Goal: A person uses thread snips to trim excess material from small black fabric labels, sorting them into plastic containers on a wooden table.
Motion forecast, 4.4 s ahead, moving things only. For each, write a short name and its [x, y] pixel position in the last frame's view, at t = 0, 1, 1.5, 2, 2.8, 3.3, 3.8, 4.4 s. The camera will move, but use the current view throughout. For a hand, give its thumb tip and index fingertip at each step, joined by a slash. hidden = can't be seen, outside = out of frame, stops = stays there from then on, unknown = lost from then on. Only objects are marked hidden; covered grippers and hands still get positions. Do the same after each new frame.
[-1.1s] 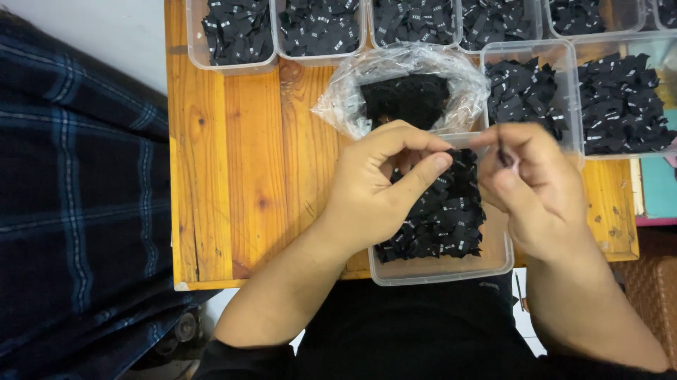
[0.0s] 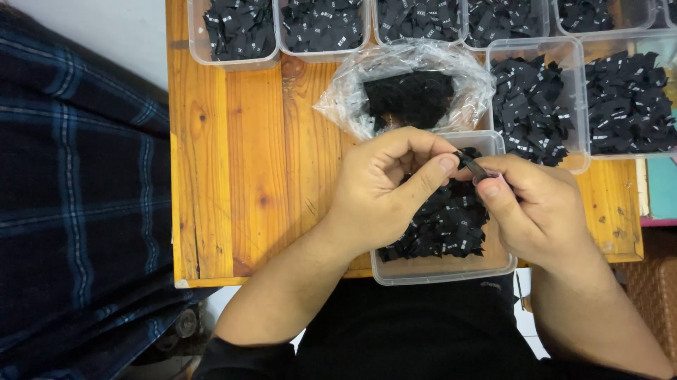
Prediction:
left hand: [453, 162]/[457, 160] [451, 159]/[453, 151] stops

